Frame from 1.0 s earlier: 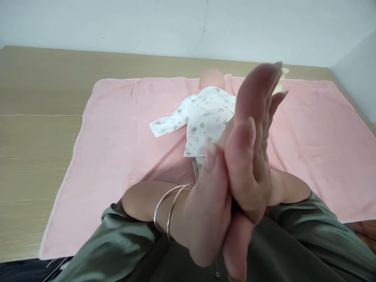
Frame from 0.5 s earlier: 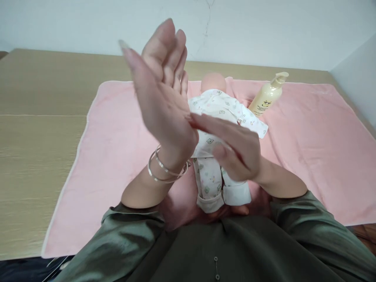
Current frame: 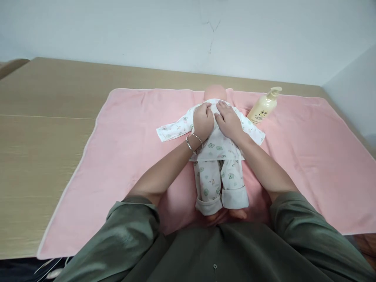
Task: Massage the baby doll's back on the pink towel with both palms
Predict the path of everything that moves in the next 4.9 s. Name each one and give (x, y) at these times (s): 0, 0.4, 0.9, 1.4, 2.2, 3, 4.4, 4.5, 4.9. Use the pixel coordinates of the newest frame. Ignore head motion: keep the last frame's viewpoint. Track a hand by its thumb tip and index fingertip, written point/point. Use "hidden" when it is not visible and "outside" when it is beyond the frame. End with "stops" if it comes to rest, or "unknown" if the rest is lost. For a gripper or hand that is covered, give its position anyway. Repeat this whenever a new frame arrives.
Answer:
left hand: (207, 108)/(213, 107) (205, 114)/(212, 108) (209, 114)/(214, 109) (214, 114)/(215, 109) (211, 113)/(211, 106) (218, 120)/(215, 107) (213, 114)/(211, 107) stops

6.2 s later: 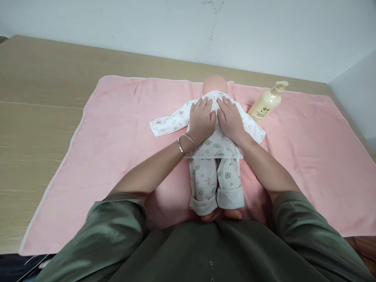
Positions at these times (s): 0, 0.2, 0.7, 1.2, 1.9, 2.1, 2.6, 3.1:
baby doll in white patterned pajamas: (216, 143) (216, 143) (214, 143) (212, 143) (214, 143) (215, 144) (215, 142) (226, 143)
left hand: (213, 112)/(213, 101) (214, 112)/(213, 101) (212, 108)/(212, 100) (212, 106)/(210, 98) (210, 108)/(210, 100) (212, 107)/(211, 100) (215, 108)/(213, 100) (254, 79)/(260, 83)
right hand: (220, 111)/(216, 100) (220, 110)/(216, 99) (218, 112)/(214, 102) (215, 116)/(213, 104) (218, 112)/(213, 100) (217, 111)/(212, 101) (218, 110)/(213, 100) (281, 75)/(282, 54)

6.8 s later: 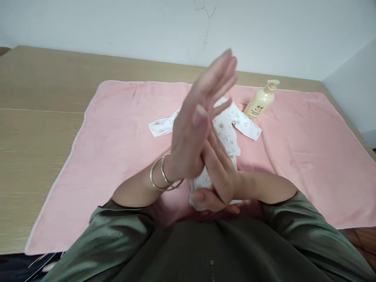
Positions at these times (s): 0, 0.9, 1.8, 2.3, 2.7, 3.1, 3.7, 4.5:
baby doll in white patterned pajamas: (220, 137) (210, 141) (211, 141) (212, 141) (210, 142) (213, 141) stops
left hand: (193, 90)/(235, 57) (197, 108)/(203, 100) (205, 110)/(203, 101) (206, 114)/(206, 101) (206, 108)/(205, 101) (212, 114)/(211, 103) (211, 115)/(211, 105) (209, 115)/(208, 102)

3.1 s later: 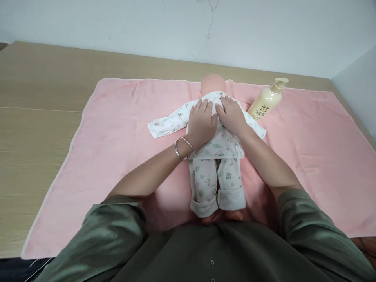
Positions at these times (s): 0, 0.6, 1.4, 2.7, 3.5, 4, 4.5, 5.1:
left hand: (215, 114)/(214, 103) (214, 115)/(214, 104) (211, 115)/(210, 101) (207, 108)/(205, 99) (210, 109)/(208, 101) (212, 113)/(210, 101) (207, 107)/(207, 100) (209, 109)/(209, 100)
right hand: (217, 105)/(219, 98) (218, 105)/(217, 98) (217, 109)/(217, 97) (216, 109)/(217, 98) (215, 109)/(214, 98) (219, 106)/(215, 97) (212, 116)/(214, 102) (214, 114)/(214, 101)

